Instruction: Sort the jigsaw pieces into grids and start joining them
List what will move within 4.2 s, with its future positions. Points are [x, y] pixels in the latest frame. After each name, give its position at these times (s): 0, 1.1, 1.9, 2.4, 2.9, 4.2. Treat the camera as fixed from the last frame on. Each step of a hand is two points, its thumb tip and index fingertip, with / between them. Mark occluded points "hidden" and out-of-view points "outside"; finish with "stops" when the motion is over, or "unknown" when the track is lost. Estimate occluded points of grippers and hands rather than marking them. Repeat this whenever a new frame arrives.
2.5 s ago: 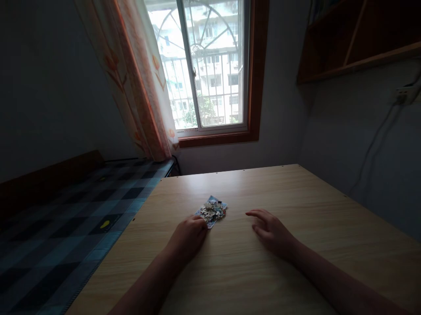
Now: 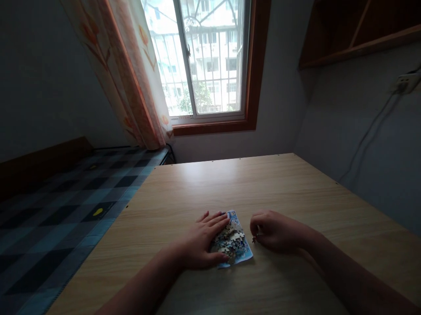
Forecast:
Bluey picture sheet: [234, 243] [229, 248] [233, 248] [228, 251] [225, 254] [226, 240]
pile of jigsaw pieces: [231, 242] [225, 243] [228, 240] [223, 241] [216, 236] [206, 211]
left hand: [225, 262]/[232, 219] [215, 225]/[223, 226] [215, 273]/[219, 275] [218, 257]/[210, 259] [217, 258]/[210, 262] [221, 225]/[227, 220]
right hand: [263, 237]/[258, 238] [230, 289]/[214, 265] [241, 239]/[233, 222] [228, 270]/[217, 230] [219, 251]/[210, 224] [239, 245]/[230, 237]

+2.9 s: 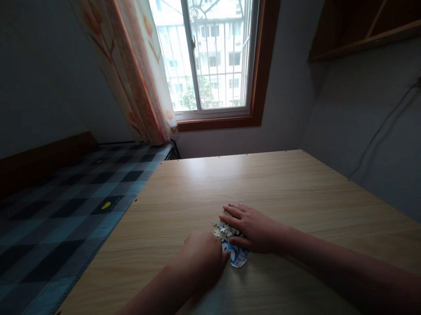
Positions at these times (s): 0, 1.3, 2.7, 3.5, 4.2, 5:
Bluey picture sheet: [236, 249] [236, 235] [247, 271] [248, 271] [244, 260] [246, 264]
pile of jigsaw pieces: [226, 230] [215, 206] [210, 204] [210, 204] [210, 204] [215, 209]
left hand: [228, 252]/[220, 256] [231, 220]/[236, 215] [232, 246]/[232, 237] [227, 218]/[226, 228] [225, 215]/[223, 226] [210, 196]/[211, 203]
right hand: [230, 246]/[219, 219] [250, 240]/[240, 232] [253, 254]/[245, 236] [251, 249]/[247, 239] stops

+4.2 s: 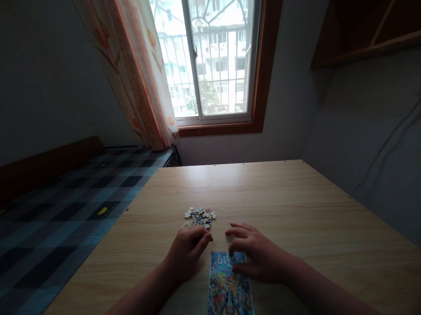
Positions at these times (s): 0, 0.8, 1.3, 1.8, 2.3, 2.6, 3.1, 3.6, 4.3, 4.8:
pile of jigsaw pieces: [199, 218] [202, 226] [199, 227] [198, 228] [199, 229] [193, 233] stops
light blue jigsaw piece: hidden hidden hidden hidden hidden hidden hidden hidden [192, 219] [196, 210]
left hand: [210, 235]/[208, 245] [197, 213]/[199, 219] [187, 209]/[191, 208] [191, 218]/[194, 214] [193, 217]/[199, 216] [189, 213]/[195, 211] [190, 216]/[194, 213] [195, 212]/[203, 209] [188, 217]/[196, 220] [188, 213]/[196, 209]
right hand: [237, 274]/[232, 259] [236, 271]/[233, 258] [227, 224]/[224, 213] [230, 225]/[226, 219] [230, 225]/[225, 220] [230, 224]/[225, 219] [229, 223]/[225, 218] [225, 219]/[220, 210] stops

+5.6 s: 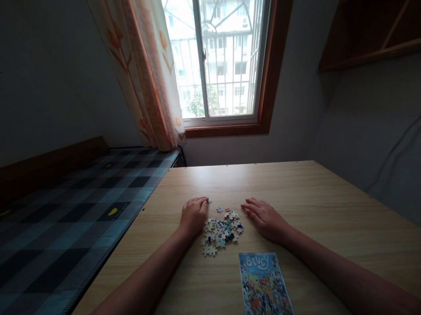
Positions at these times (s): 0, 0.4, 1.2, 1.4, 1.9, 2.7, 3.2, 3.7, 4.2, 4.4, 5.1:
blue and white jigsaw piece: [219, 210] [219, 210] [219, 210] [219, 210] [219, 210] [219, 210] [223, 210] [220, 204] [219, 199] stops
left hand: [206, 203]/[210, 201] [209, 207]/[214, 207] [203, 210]/[212, 206] [207, 211]/[213, 212] [207, 207]/[207, 203] [203, 205]/[213, 205] [217, 212]/[225, 215] [204, 198]/[212, 194] [215, 204]/[219, 200] [215, 202]/[218, 199] [204, 195]/[208, 199]
right hand: [248, 212]/[242, 206] [240, 200]/[235, 199] [241, 204]/[233, 207] [241, 203]/[234, 206] [243, 200]/[235, 204] [243, 198]/[237, 204] [245, 197]/[238, 203] [245, 198]/[238, 204] [243, 199]/[237, 205] [243, 201]/[235, 205] [240, 204]/[232, 203]

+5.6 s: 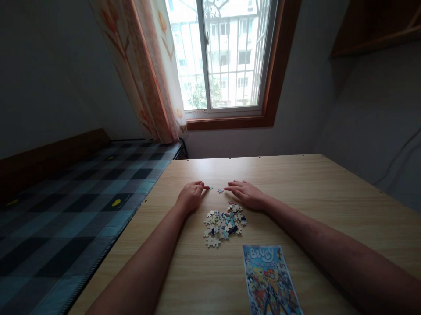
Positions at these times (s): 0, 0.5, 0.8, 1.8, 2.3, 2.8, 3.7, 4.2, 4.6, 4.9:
light blue jigsaw piece: [210, 188] [210, 182] stops
blue and white jigsaw piece: [221, 191] [216, 182] stops
left hand: [203, 183]/[208, 187] [206, 182]/[209, 182] [207, 180]/[209, 180] [207, 180]/[208, 180] [206, 180]/[207, 179] [208, 180]/[209, 179] [207, 180]/[209, 179] [207, 178]/[207, 177] [215, 191]/[208, 193] [209, 208]/[206, 205]
right hand: [231, 191]/[224, 190] [220, 179]/[217, 182] [219, 177]/[215, 174] [219, 179]/[215, 180] [220, 179]/[215, 179] [220, 180]/[215, 180] [221, 177]/[216, 178] [224, 178]/[225, 180] [232, 205]/[235, 197] [228, 197]/[235, 195]

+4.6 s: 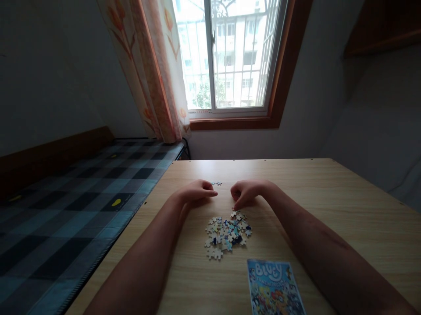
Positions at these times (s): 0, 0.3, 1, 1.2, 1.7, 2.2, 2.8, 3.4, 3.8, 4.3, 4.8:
bluish patterned jigsaw piece: hidden hidden hidden hidden hidden [219, 218] [222, 213] [223, 213] [223, 211] [222, 205] [224, 193]
left hand: [218, 196]/[211, 197] [211, 213]/[208, 210] [212, 225]/[209, 220] [210, 223]/[209, 218] [210, 216]/[209, 215] [216, 217]/[212, 214] [222, 210]/[211, 209] [219, 216]/[210, 211] [219, 218]/[210, 211] [219, 220]/[210, 212] [211, 183]/[204, 191]
right hand: [236, 211]/[239, 203] [232, 202]/[240, 200] [234, 207]/[238, 201] [235, 209]/[239, 202] [237, 210]/[239, 204] [237, 210]/[240, 203] [235, 207]/[237, 202] [224, 213]/[237, 208] [223, 212]/[237, 208] [223, 206]/[235, 202] [226, 189]/[226, 187]

